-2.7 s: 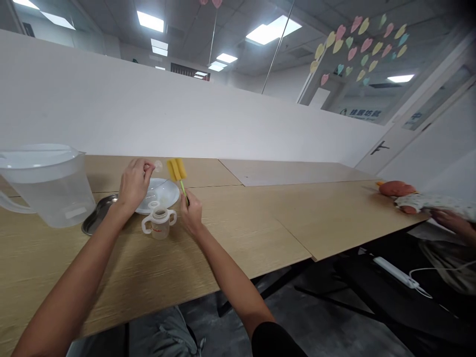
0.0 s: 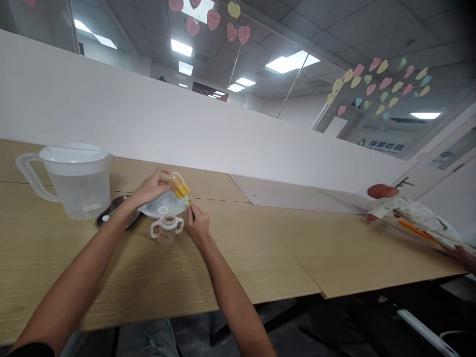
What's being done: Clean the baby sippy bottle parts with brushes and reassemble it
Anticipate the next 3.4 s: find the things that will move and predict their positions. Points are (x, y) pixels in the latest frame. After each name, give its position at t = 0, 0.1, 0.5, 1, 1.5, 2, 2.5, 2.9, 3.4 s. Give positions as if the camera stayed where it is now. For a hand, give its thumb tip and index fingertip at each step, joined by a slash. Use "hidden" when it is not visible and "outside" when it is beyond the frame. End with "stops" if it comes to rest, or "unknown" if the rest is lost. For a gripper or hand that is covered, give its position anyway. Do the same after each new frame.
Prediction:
clear plastic bottle cap: (176, 181) (177, 185) (184, 187) (126, 194) (128, 208) (126, 204) stops
clear silicone nipple: hidden hidden hidden hidden hidden hidden (170, 187) (174, 173) (170, 177)
left hand: (178, 185)/(172, 176) (179, 192)/(174, 178) (183, 188)/(177, 179) (129, 197)/(130, 188) (138, 206)/(137, 201) (168, 199)/(172, 195) (174, 187)/(171, 185) (175, 174)/(171, 166) (167, 170)/(168, 171)

